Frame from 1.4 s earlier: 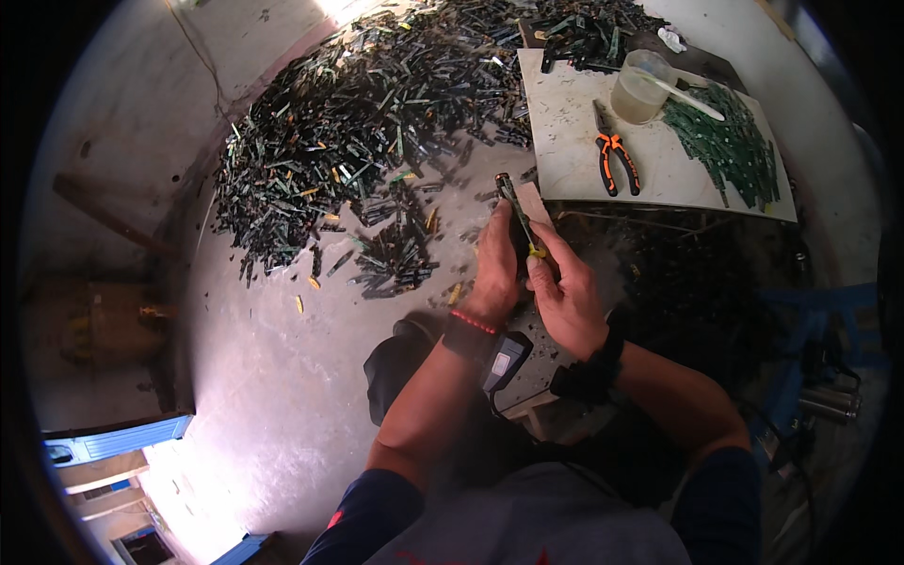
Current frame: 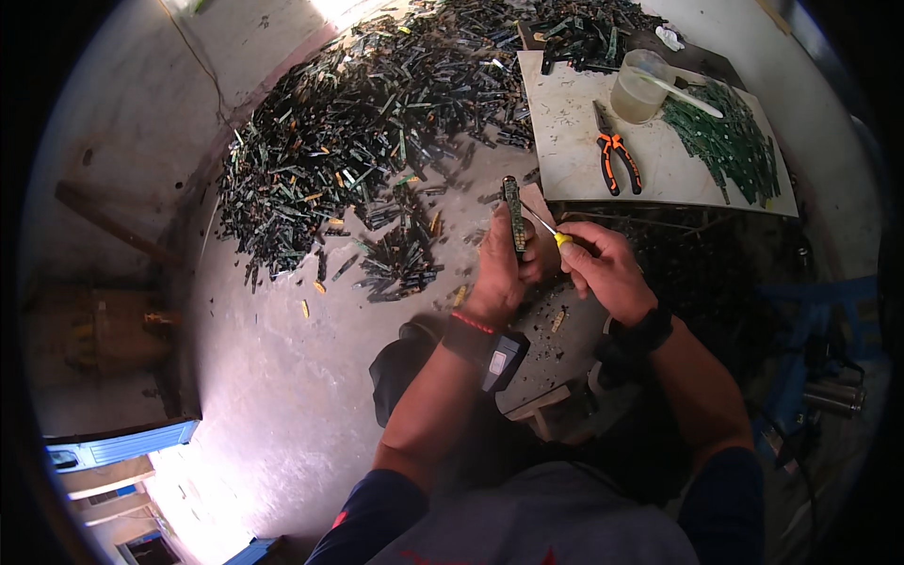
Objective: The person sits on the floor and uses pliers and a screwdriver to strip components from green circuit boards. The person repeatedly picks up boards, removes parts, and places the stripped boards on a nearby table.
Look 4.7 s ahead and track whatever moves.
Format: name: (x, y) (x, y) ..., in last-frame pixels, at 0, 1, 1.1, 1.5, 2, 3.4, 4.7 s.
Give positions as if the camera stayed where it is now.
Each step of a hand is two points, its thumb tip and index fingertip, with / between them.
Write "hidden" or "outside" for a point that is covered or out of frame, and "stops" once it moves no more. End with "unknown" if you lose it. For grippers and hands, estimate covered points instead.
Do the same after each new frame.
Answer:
narrow green circuit board: (514, 215) (513, 219) (505, 216) (519, 219) (530, 227) (559, 216) (560, 215)
yellow and black screwdriver: (559, 237) (569, 245) (576, 244) (583, 236) (602, 231) (611, 234) (610, 231)
left hand: (498, 206)/(524, 234) (497, 208)/(520, 239) (493, 207)/(515, 237) (502, 209)/(522, 240) (509, 215)/(532, 250) (550, 208)/(564, 234) (549, 204)/(566, 235)
right hand: (566, 248)/(557, 235) (577, 257)/(569, 240) (580, 257)/(571, 241) (590, 247)/(582, 232) (609, 244)/(598, 231) (613, 246)/(606, 219) (617, 238)/(604, 227)

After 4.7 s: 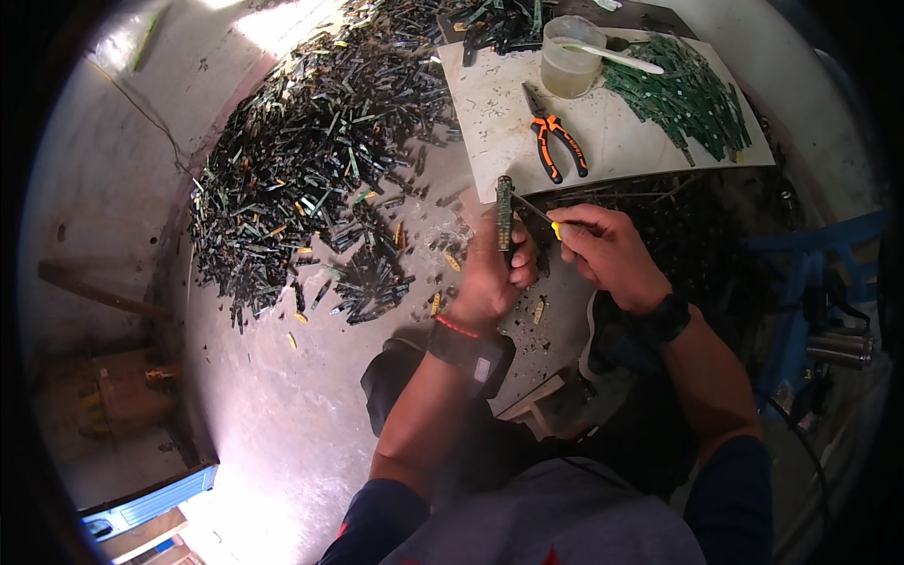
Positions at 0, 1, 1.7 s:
narrow green circuit board: (504, 215) (500, 218) (522, 242)
yellow and black screwdriver: (555, 226) (623, 134) (607, 134)
left hand: (490, 205)/(513, 235) (481, 205)/(506, 243) (506, 217)/(533, 240)
right hand: (568, 230)/(553, 220) (625, 148)/(625, 128) (543, 240)/(528, 199)

